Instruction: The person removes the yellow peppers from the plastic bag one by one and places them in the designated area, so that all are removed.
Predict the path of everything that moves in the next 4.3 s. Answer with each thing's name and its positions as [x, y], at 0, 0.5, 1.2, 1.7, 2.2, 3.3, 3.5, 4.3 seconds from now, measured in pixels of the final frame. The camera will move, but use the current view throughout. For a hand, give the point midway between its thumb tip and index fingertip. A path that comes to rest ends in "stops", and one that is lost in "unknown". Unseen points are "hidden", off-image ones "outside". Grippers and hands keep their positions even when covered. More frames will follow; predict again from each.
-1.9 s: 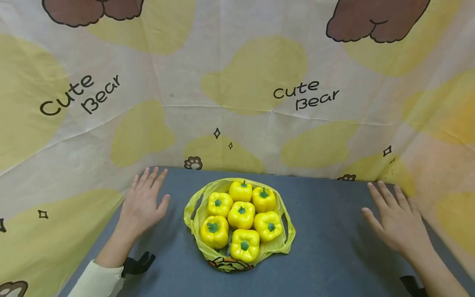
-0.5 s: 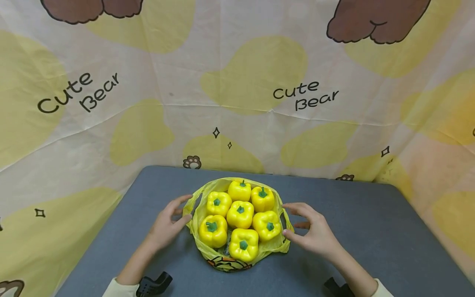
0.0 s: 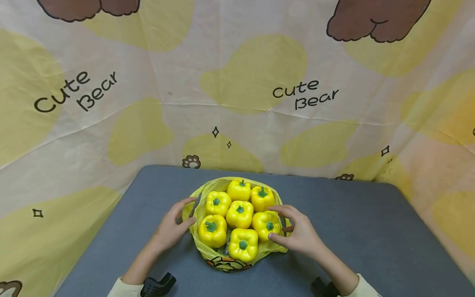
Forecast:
yellow bell pepper: [266, 225] [266, 225] [266, 225] [269, 223] [279, 215] [310, 199] stops
right hand: [266, 223] [261, 227] [261, 227] [264, 224] [274, 214] [308, 196] stops

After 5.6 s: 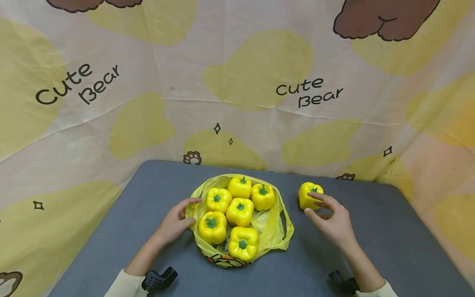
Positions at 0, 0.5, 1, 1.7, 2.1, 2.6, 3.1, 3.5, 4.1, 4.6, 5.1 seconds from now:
yellow bell pepper: [243, 243] [243, 243] [243, 243] [243, 243] [243, 243] [243, 245] [243, 244] [246, 240] [258, 227] [273, 210] [298, 194]
right hand: [305, 203] [283, 211] [263, 223] [243, 242] [240, 244] [240, 247] [240, 244] [244, 239] [257, 225] [274, 208] [300, 191]

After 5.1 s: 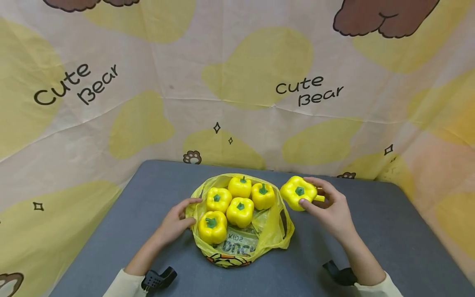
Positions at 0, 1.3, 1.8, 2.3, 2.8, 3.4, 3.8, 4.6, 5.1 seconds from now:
yellow bell pepper: [298, 193] [340, 190] [338, 195] stops
right hand: [300, 191] [344, 185] [342, 190] [340, 192] [341, 193] [343, 191] [343, 189] [307, 189] [282, 198]

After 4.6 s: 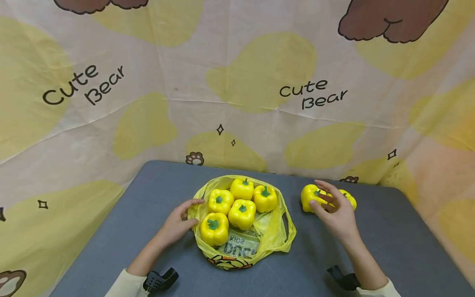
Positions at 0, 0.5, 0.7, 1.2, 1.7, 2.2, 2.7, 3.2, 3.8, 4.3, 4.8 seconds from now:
yellow bell pepper: [242, 214] [242, 214] [242, 214] [242, 214] [242, 214] [242, 214] [242, 214] [242, 214] [245, 214] [253, 214] [271, 207]
right hand: [309, 192] [285, 200] [278, 203] [262, 208] [246, 212] [242, 213] [241, 213] [242, 214] [246, 214] [255, 213] [275, 204]

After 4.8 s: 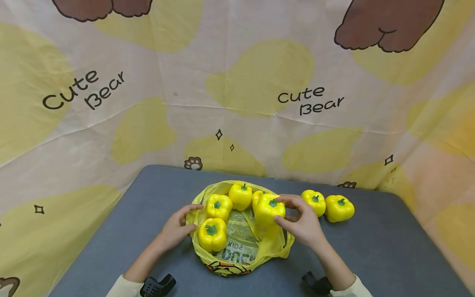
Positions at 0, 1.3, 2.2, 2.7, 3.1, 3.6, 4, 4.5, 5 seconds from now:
yellow bell pepper: [269, 211] [334, 196] [369, 194] [365, 200] [363, 206] [360, 209] stops
right hand: [273, 209] [340, 196] [375, 196] [370, 202] [368, 207] [365, 209] [365, 210] [366, 206] [362, 200]

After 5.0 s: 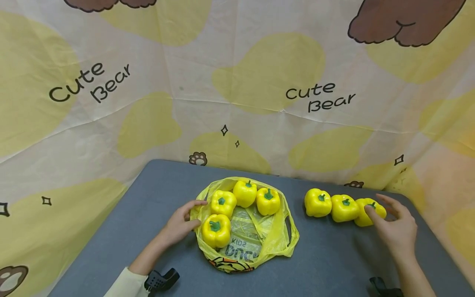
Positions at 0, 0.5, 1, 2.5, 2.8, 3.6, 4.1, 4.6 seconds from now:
right hand: [370, 201] [344, 195] [311, 192] [265, 197] [263, 197] stops

